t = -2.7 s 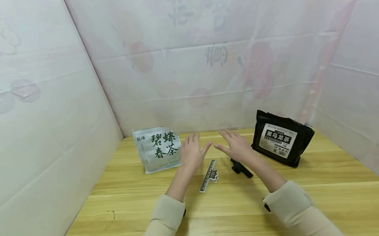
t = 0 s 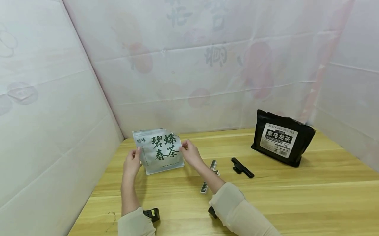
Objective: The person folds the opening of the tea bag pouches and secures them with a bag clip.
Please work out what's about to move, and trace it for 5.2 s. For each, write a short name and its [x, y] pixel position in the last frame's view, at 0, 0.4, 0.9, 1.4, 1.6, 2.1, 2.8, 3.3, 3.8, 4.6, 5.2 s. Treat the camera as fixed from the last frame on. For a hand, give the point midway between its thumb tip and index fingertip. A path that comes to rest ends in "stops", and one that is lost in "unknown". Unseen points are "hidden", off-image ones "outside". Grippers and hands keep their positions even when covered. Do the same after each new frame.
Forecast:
white tea pouch with green characters: [159, 151] [160, 152] [164, 153] [167, 154] [167, 154] [166, 154] [171, 154] [174, 155] [175, 155] [175, 155] [178, 157]
left hand: [144, 151] [144, 151] [148, 151] [152, 152] [152, 152] [152, 152] [156, 152] [159, 153] [153, 143] [178, 128] [193, 132]
right hand: [185, 147] [187, 149] [190, 152] [194, 152] [194, 152] [194, 152] [198, 154] [202, 154] [204, 147] [197, 136] [196, 138]

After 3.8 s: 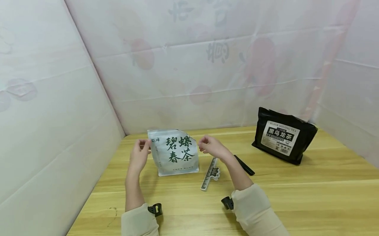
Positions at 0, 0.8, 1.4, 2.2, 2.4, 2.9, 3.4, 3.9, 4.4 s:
left hand: [154, 141] [178, 126] [194, 130] [188, 136] stops
right hand: [204, 145] [198, 134] [197, 136] [192, 139] stops

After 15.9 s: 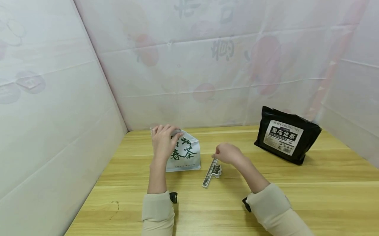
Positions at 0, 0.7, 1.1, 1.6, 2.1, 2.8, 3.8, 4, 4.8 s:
white bag clip with piano-key pattern: [211, 171] [211, 171] [211, 171] [217, 170] [220, 165] [217, 155] [214, 146] [214, 144] [211, 136]
right hand: [221, 160] [224, 169] [223, 170] [223, 164] [223, 161] [222, 148] [222, 142] [221, 140] [220, 131]

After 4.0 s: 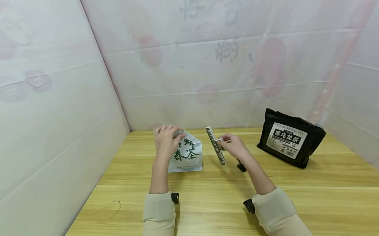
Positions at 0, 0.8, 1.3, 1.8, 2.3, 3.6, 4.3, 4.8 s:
white bag clip with piano-key pattern: [216, 146] [213, 137] [209, 132] [205, 123] [198, 124] [187, 130] [187, 129] [183, 130]
left hand: [189, 133] [190, 133] [190, 133] [190, 133] [190, 132] [189, 133] [169, 132] [170, 133]
right hand: [224, 141] [223, 132] [219, 127] [215, 121] [209, 120] [196, 125] [196, 123] [192, 125]

